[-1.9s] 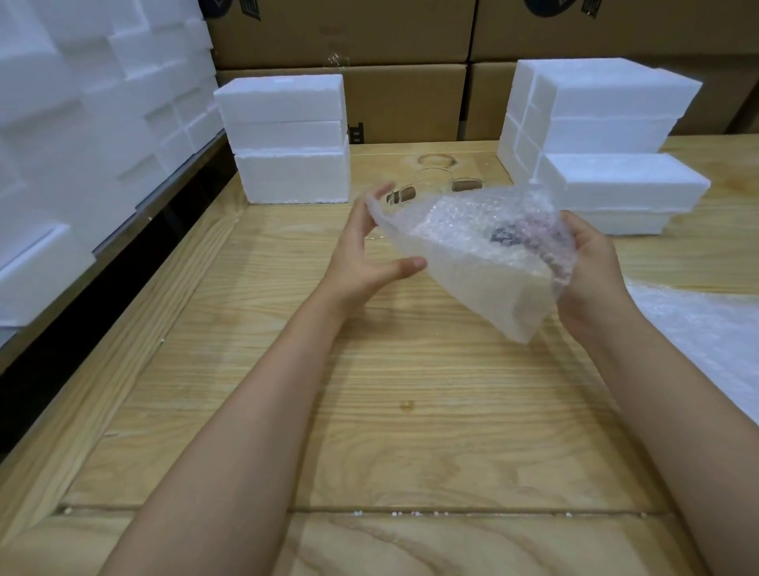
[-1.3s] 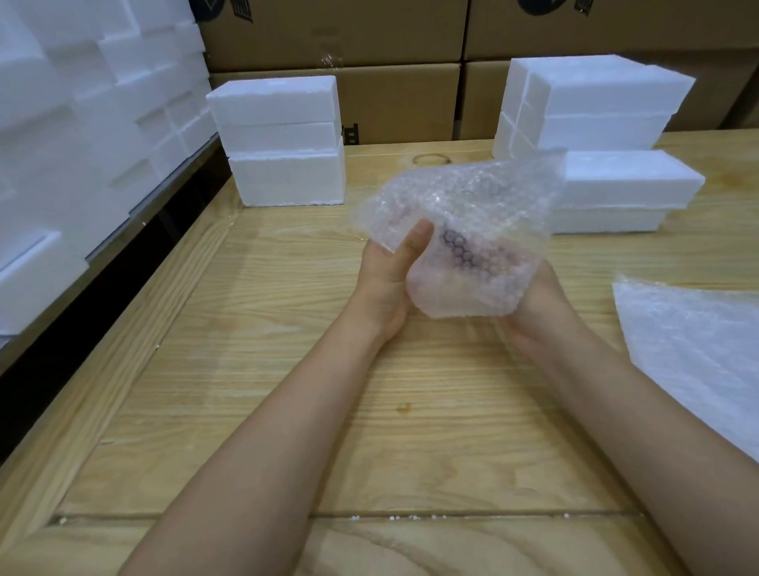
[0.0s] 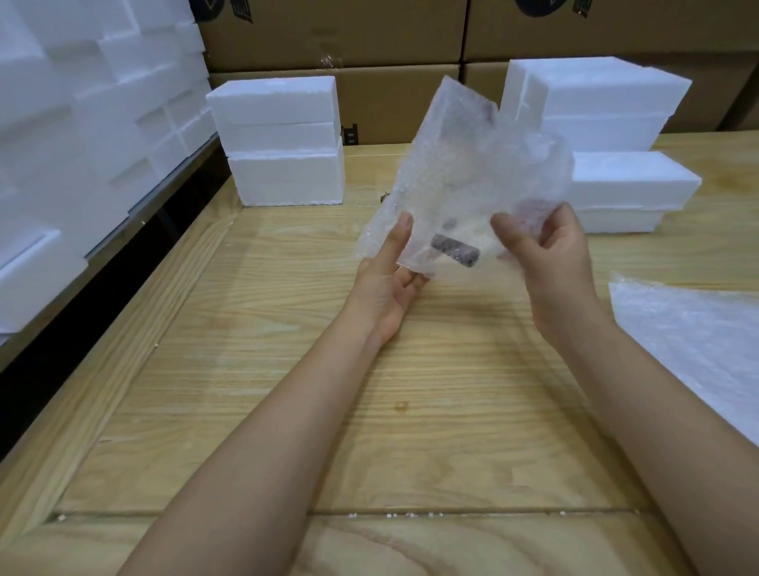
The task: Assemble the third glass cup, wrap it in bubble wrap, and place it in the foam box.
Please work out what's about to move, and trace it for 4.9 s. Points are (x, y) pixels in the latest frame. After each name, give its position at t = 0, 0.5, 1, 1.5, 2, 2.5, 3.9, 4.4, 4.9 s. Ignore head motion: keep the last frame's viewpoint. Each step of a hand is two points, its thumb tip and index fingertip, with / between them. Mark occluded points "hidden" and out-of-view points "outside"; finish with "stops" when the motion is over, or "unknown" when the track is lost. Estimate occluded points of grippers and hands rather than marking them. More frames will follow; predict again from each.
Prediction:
glass cup with wooden handle: (415, 233) (450, 244) (447, 269) (454, 281) (455, 280) (469, 283) (463, 274) (437, 255) (332, 246)
bubble wrap bag: (468, 184) (490, 196) (471, 231) (460, 258) (458, 271) (471, 276) (465, 271) (445, 254) (337, 242)
left hand: (414, 218)/(420, 219) (409, 217)/(428, 243) (433, 269)/(435, 249) (464, 291)/(455, 273) (435, 272)/(453, 252) (472, 270)/(481, 239) (475, 300)/(456, 244) (416, 228)/(421, 258) (344, 265)/(323, 221)
right hand: (486, 215)/(512, 212) (508, 216)/(509, 222) (473, 233)/(486, 223) (450, 266)/(469, 243) (453, 270)/(439, 248) (482, 264)/(469, 239) (472, 254)/(471, 239) (486, 238)/(482, 235) (379, 243)/(379, 231)

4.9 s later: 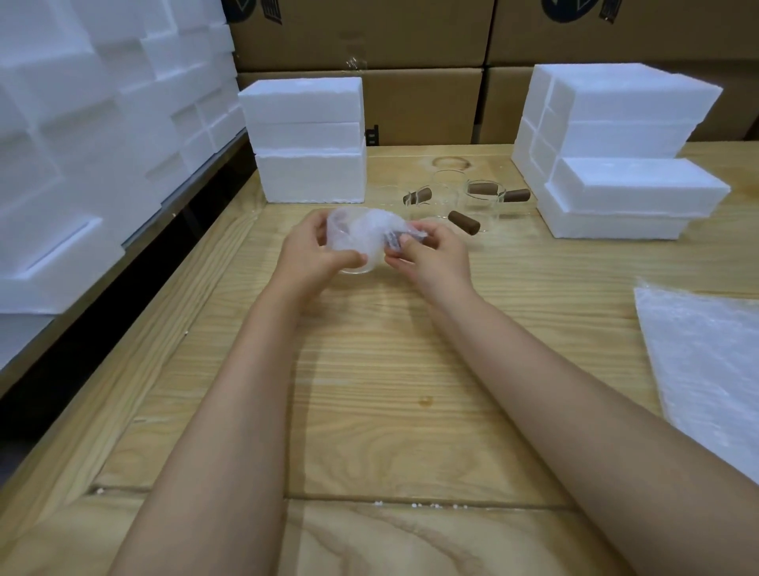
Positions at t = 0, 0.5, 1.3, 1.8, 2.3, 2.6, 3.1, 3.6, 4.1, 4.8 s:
glass cup with wooden handle: (359, 241) (335, 249) (342, 247) (342, 247) (342, 247) (342, 247) (342, 247) (342, 247) (341, 242) (433, 223)
bubble wrap bag: (366, 238) (342, 245) (347, 245) (347, 245) (347, 245) (347, 245) (347, 245) (347, 245) (349, 239) (439, 222)
white foam box base: (638, 185) (638, 185) (638, 185) (638, 185) (566, 225) (541, 217) (493, 277) (467, 303) stops
white foam box lid: (618, 224) (618, 224) (618, 224) (618, 224) (557, 268) (536, 264) (518, 235) stops
left hand: (369, 261)/(349, 217) (361, 265)/(303, 199) (576, 242)/(547, 197) (562, 253)/(538, 206) (479, 236)/(468, 213) (454, 232)/(456, 211) (399, 242)/(376, 271) (379, 239)/(351, 254) (358, 258)/(314, 211) (449, 257)/(414, 182)

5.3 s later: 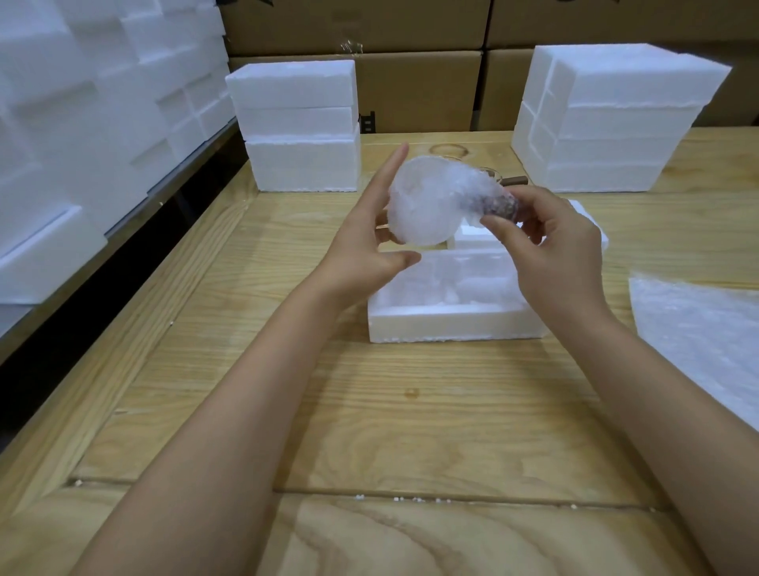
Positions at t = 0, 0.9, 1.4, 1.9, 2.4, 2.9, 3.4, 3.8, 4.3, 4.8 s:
glass cup with wooden handle: (431, 203) (431, 227) (423, 254) (422, 270) (425, 264) (425, 264) (425, 264) (425, 264) hidden hidden
bubble wrap bag: (436, 201) (434, 224) (429, 252) (428, 269) (433, 264) (433, 264) (433, 264) (433, 264) hidden hidden
white foam box lid: (581, 221) (581, 221) (581, 221) (581, 221) (581, 221) (546, 202) (624, 98) (518, 158) (479, 209) (470, 242)
left hand: (421, 256)/(411, 147) (388, 192)/(421, 186) (400, 274)/(392, 242) (396, 293)/(394, 262) (404, 317)/(410, 210) (410, 317)/(406, 210) (385, 199)/(347, 162) (387, 193)/(383, 172) (380, 205)/(382, 184) (384, 214)/(393, 202)
right hand: (486, 214)/(491, 195) (502, 199)/(495, 253) (479, 231)/(477, 245) (465, 265)/(471, 268) (524, 212)/(512, 210) (566, 239)/(556, 220) (564, 180)/(588, 151) (495, 248)/(491, 217) (603, 167)/(553, 153) (534, 218)/(519, 211)

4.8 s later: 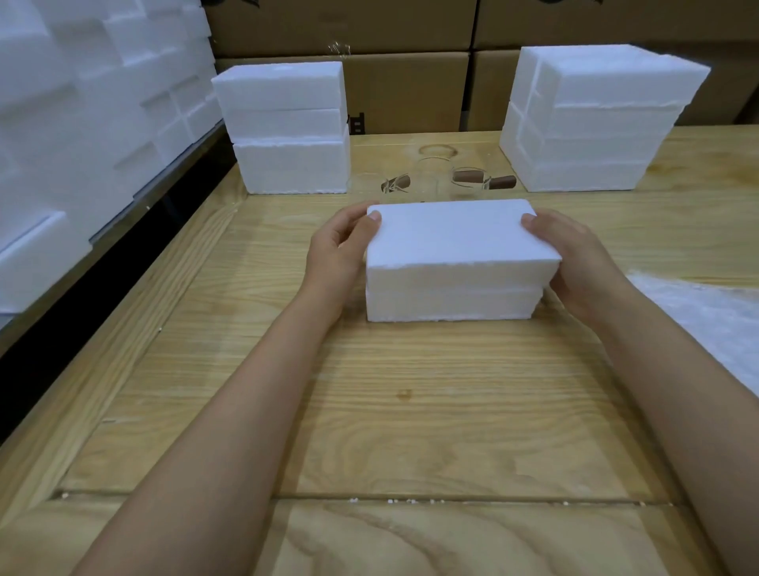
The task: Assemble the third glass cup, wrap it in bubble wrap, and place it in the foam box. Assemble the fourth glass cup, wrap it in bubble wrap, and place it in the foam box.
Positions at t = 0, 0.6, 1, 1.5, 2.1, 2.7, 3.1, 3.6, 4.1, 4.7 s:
white foam box base: (451, 300) (451, 302) (451, 301) (452, 293) (433, 276) (266, 273) (268, 241) (293, 206) (285, 200) (285, 200)
white foam box lid: (459, 243) (456, 245) (455, 243) (454, 236) (436, 223) (264, 222) (258, 194) (286, 165) (281, 161) (281, 161)
glass cup with wooden handle: (410, 205) (410, 205) (410, 205) (410, 205) (410, 205) (410, 205) (410, 205) (410, 205) (410, 205) (435, 208)
left hand: (374, 216)/(382, 203) (395, 301)/(386, 214) (395, 309)/(387, 213) (385, 309)/(377, 208) (362, 287)/(365, 195) (242, 224)/(222, 188) (264, 244)/(236, 203) (270, 209)/(256, 167) (281, 220)/(256, 155) (413, 243)/(351, 174)
right hand: (522, 217)/(508, 211) (539, 199)/(526, 212) (530, 237)/(519, 213) (501, 307)/(507, 206) (486, 278)/(496, 197) (325, 287)/(345, 199) (312, 262)/(351, 174) (420, 202)/(423, 183) (418, 201)/(454, 202) (484, 212)/(475, 215)

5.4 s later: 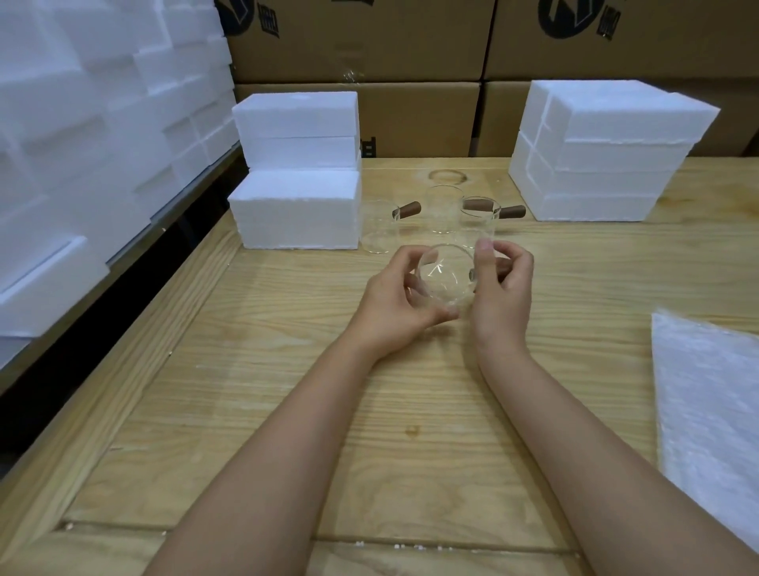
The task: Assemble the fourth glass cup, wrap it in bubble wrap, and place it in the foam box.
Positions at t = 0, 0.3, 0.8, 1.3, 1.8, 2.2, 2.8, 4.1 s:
glass cup with wooden handle: (445, 274) (445, 282) (435, 273) (424, 271) (435, 281) (432, 280) (430, 275) (438, 275)
left hand: (457, 313)/(438, 255) (448, 317)/(439, 260) (443, 306)/(427, 251) (437, 309)/(420, 250) (453, 311)/(438, 250) (429, 302)/(430, 248) (442, 309)/(427, 248) (460, 310)/(444, 241)
right hand: (482, 239)/(488, 247) (455, 242)/(480, 263) (406, 292)/(451, 258) (437, 270)/(441, 261) (435, 244)/(463, 273) (401, 297)/(456, 264) (455, 281)/(456, 262) (455, 234)/(470, 254)

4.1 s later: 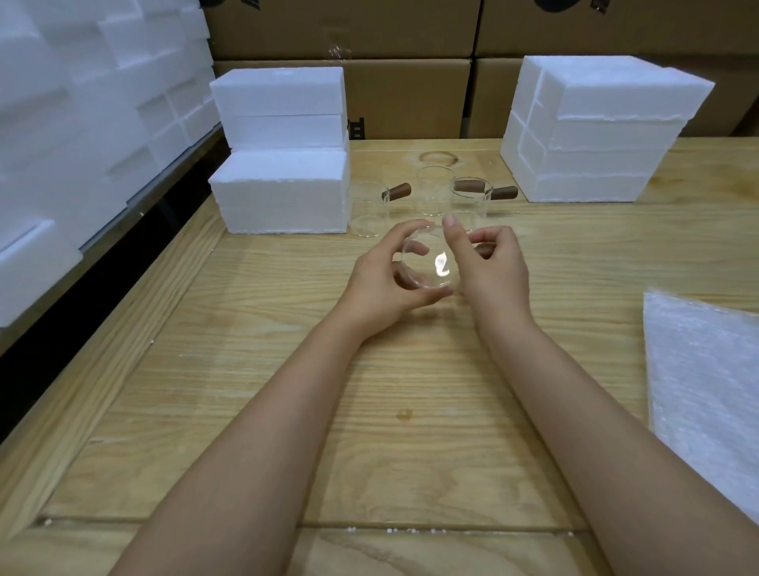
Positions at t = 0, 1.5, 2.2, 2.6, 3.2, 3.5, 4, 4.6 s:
glass cup with wooden handle: (429, 257) (427, 248) (425, 250) (423, 248) (429, 253) (429, 252) (421, 247) (417, 235)
left hand: (452, 293)/(435, 222) (438, 283)/(424, 216) (447, 285)/(431, 215) (435, 282)/(424, 217) (443, 291)/(432, 223) (435, 290)/(429, 223) (449, 279)/(424, 206) (397, 220)/(419, 236)
right hand: (446, 214)/(462, 235) (396, 273)/(444, 236) (450, 224)/(450, 244) (389, 268)/(440, 236) (443, 221)/(452, 242) (391, 249)/(451, 234) (480, 208)/(475, 221) (458, 218)/(466, 212)

